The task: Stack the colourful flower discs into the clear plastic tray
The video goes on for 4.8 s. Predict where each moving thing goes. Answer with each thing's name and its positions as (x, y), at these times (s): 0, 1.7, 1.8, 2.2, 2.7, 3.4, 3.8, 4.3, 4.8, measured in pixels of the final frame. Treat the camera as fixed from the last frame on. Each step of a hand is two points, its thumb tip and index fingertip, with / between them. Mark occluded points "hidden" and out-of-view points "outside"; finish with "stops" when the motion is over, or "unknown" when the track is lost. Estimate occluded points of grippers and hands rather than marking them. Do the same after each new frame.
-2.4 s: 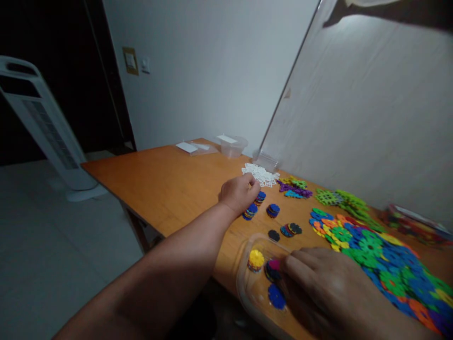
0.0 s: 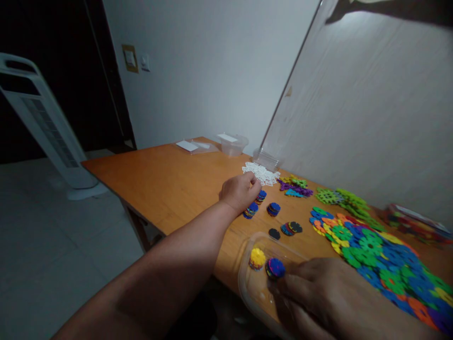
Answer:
black flower disc: (275, 233) (272, 230) (273, 222) (281, 247) (276, 266) (278, 259) stops
brown flower disc: hidden hidden hidden (273, 231) (273, 231) (273, 231) (268, 218) (281, 224) (261, 256)
right hand: (287, 296)/(294, 321) (283, 230)/(284, 232) (284, 225)/(287, 230) (298, 264)/(294, 274) (291, 277)/(293, 292) (283, 227)/(287, 229) (277, 228)/(272, 230) (289, 228)/(299, 236) (273, 264)/(268, 270)

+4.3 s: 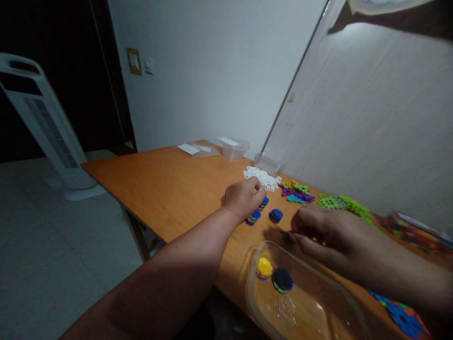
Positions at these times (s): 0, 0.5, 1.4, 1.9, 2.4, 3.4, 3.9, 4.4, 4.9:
clear plastic tray: (299, 296) (299, 296) (295, 299) (287, 286) (292, 286) stops
brown flower disc: (286, 233) (265, 266) (258, 260) stops
left hand: (263, 188)/(258, 193) (262, 188)/(258, 192) (249, 177)/(245, 184) (238, 171)/(236, 179) (240, 173)/(237, 181) stops
right hand: (295, 237)/(305, 246) (278, 275)/(272, 281) (334, 284)/(322, 273) (307, 254)/(298, 259) (296, 271)/(293, 281) (284, 272)/(292, 289) (314, 231)/(309, 227) (301, 239)/(300, 239) (308, 233)/(305, 234)

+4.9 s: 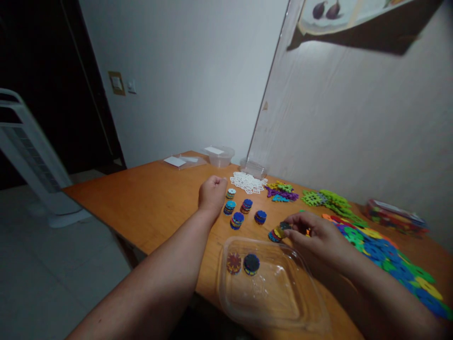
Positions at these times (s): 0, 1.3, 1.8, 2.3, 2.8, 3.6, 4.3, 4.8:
black flower disc: (285, 226) (268, 269) (268, 270) (268, 270) (268, 270) hidden hidden hidden
pale blue flower disc: hidden (279, 232) (279, 232) (279, 232) (280, 231) (272, 268) stops
right hand: (287, 231)/(286, 232) (283, 271)/(278, 281) (279, 261)/(283, 274) (283, 233)/(282, 226) (281, 235)/(282, 235) (288, 274)/(281, 283) (282, 294)/(281, 310) (292, 246)/(289, 253)

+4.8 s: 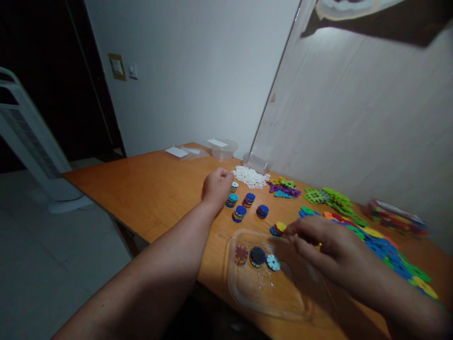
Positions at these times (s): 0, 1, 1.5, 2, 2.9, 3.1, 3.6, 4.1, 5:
yellow flower disc: (281, 226) (286, 221) (275, 265) (271, 258) (272, 260) (272, 260) (272, 260) hidden hidden
turquoise flower disc: hidden hidden (281, 228) (281, 228) (282, 227) (282, 227) (285, 248) (273, 258) (270, 256)
right hand: (295, 240)/(291, 247) (288, 225)/(286, 219) (288, 273)/(290, 281) (289, 274)/(292, 290) (285, 232)/(283, 227) (284, 232)/(282, 230) (292, 258)/(283, 249) (290, 264)/(288, 268) (290, 269)/(297, 285)

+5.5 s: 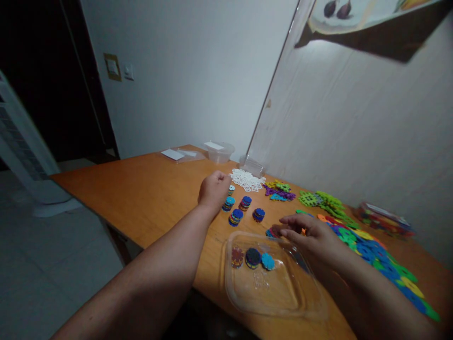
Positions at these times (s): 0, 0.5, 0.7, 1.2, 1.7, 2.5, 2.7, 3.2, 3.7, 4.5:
brown flower disc: (277, 230) (277, 230) (282, 226) (286, 267) (261, 284) (245, 283) (245, 283) (245, 283) (245, 283) hidden
brown flower disc: hidden hidden (275, 232) (275, 232) (275, 232) (275, 232) (275, 232) (275, 229) (254, 271) (244, 280)
right hand: (282, 229)/(280, 225) (277, 234)/(276, 233) (284, 229)/(281, 227) (288, 267)/(281, 261) (266, 287)/(268, 301) (284, 233)/(280, 235) (286, 233)/(283, 234) (276, 236)/(273, 234) (263, 274)/(254, 279) (281, 228)/(279, 228)

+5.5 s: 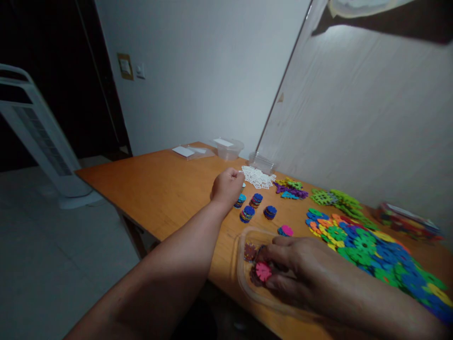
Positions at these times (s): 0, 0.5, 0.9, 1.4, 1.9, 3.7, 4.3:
magenta flower disc: (287, 230) (287, 230) (287, 230) (287, 230) (288, 228) (254, 273) (254, 273)
yellow flower disc: hidden hidden hidden hidden hidden (287, 229) (263, 269)
right hand: (277, 279)/(268, 281) (277, 282)/(286, 299) unknown

